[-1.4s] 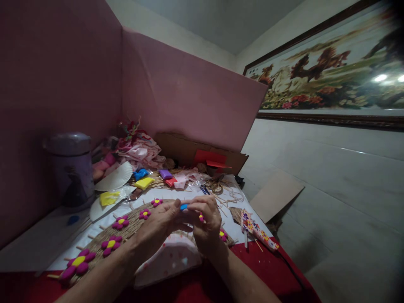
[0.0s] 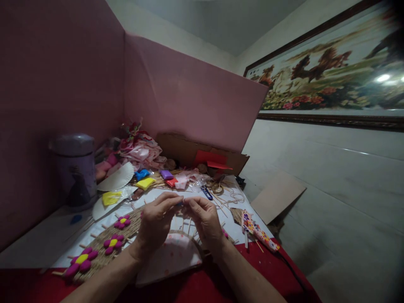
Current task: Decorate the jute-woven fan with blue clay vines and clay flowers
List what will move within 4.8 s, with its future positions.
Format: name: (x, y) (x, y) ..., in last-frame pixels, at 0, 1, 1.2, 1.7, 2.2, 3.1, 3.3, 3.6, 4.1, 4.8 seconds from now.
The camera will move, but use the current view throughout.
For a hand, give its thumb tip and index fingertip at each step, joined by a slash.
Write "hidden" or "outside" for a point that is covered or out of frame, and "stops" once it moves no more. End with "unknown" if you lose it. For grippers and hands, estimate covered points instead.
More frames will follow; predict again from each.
small piece of blue clay: (182, 202) (179, 196) (174, 194) (176, 196) (177, 198) (171, 204) (172, 211) (173, 212) (168, 210) (171, 211)
left hand: (177, 204)/(184, 198) (175, 202)/(184, 196) (172, 198)/(178, 191) (175, 201)/(181, 194) (175, 202)/(182, 195) (183, 204)/(182, 205) (185, 208)/(189, 207) (184, 208)/(189, 207) (176, 206)/(177, 210) (181, 207)/(186, 207)
right hand: (190, 200)/(186, 201) (191, 201)/(186, 204) (190, 203)/(190, 209) (191, 208)/(192, 212) (188, 205)/(188, 210) (189, 202)/(192, 201) (189, 202)/(193, 201) (186, 205)/(191, 205) (184, 208)/(187, 206) (188, 202)/(191, 199)

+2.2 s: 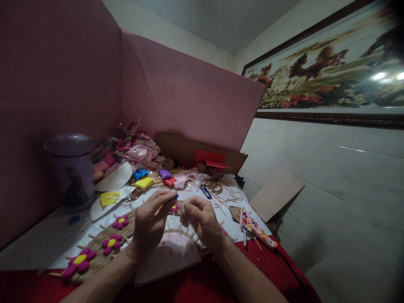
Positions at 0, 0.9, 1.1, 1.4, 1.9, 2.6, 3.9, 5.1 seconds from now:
small piece of blue clay: (175, 197) (169, 204) (171, 211) (171, 211) (167, 209) (170, 210) (168, 211) (169, 207)
left hand: (173, 201)/(180, 195) (181, 203)/(180, 204) (183, 208)/(187, 206) (183, 207)/(188, 206) (175, 206)/(176, 210) (180, 206)/(185, 206) (182, 207)/(186, 212) (175, 200)/(178, 201)
right hand: (186, 204)/(187, 210) (188, 201)/(191, 200) (187, 201)/(191, 200) (184, 204)/(189, 204) (183, 207)/(186, 205) (187, 201)/(189, 198) (183, 204)/(183, 209) (195, 195)/(193, 197)

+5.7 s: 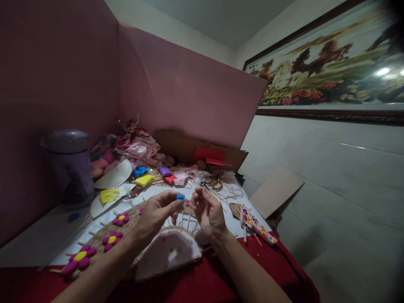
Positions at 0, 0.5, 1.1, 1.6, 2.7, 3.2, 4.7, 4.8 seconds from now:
small piece of blue clay: (181, 197) (199, 218) (203, 223) (200, 219) (183, 198) (185, 198) hidden (177, 204)
left hand: (184, 201)/(186, 200) (197, 225)/(202, 225) (200, 226)/(205, 226) (197, 228)/(204, 228) (186, 200)/(186, 203) (184, 199)/(180, 206) (175, 190)/(169, 210) (180, 194)/(179, 203)
right hand: (203, 187)/(199, 190) (216, 184)/(199, 186) (213, 184)/(196, 188) (214, 184)/(198, 188) (185, 201)/(183, 196) (187, 199)/(186, 199) (228, 179)/(224, 178) (235, 178)/(230, 177)

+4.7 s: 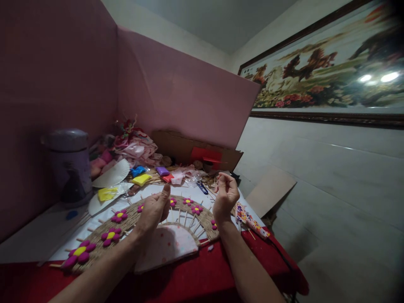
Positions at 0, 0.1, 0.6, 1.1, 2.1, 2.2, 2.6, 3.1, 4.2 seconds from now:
small piece of blue clay: hidden (175, 199) (167, 196) hidden hidden hidden (177, 204) (174, 208) hidden
left hand: (172, 185)/(166, 206) (177, 189)/(176, 199) (179, 192)/(174, 199) unknown
right hand: (223, 176)/(219, 175) (229, 174)/(225, 174) (231, 174)/(227, 173) (242, 167)/(238, 166) (216, 183)/(212, 183) (215, 183)/(211, 183) (212, 184)/(209, 184) (211, 184)/(208, 184) (217, 182)/(214, 182)

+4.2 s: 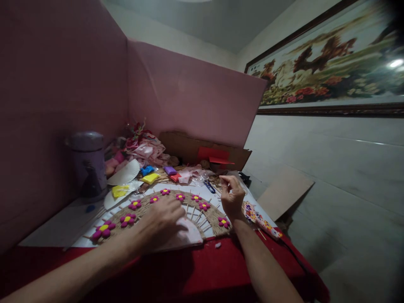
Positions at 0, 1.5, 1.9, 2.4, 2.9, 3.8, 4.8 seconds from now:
small piece of blue clay: hidden hidden (185, 176) (194, 192) (192, 189) (201, 195) (195, 198)
right hand: (222, 180)/(219, 179) (220, 181)/(216, 181) (225, 178)/(222, 177) (243, 173)/(239, 172) (216, 174)/(209, 181) (201, 194)/(198, 191) (199, 203)/(199, 201)

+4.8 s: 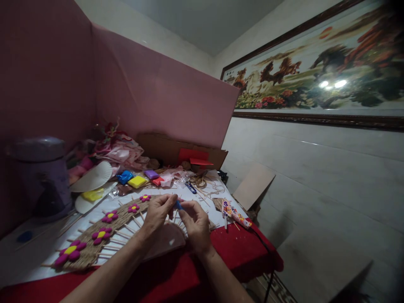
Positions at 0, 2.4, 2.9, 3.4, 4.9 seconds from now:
left hand: (180, 195)/(179, 205) (164, 185)/(182, 176) unknown
right hand: (182, 209)/(182, 206) (178, 170)/(184, 165) (148, 206)/(164, 182) (179, 165)/(187, 161) (164, 177)/(173, 166)

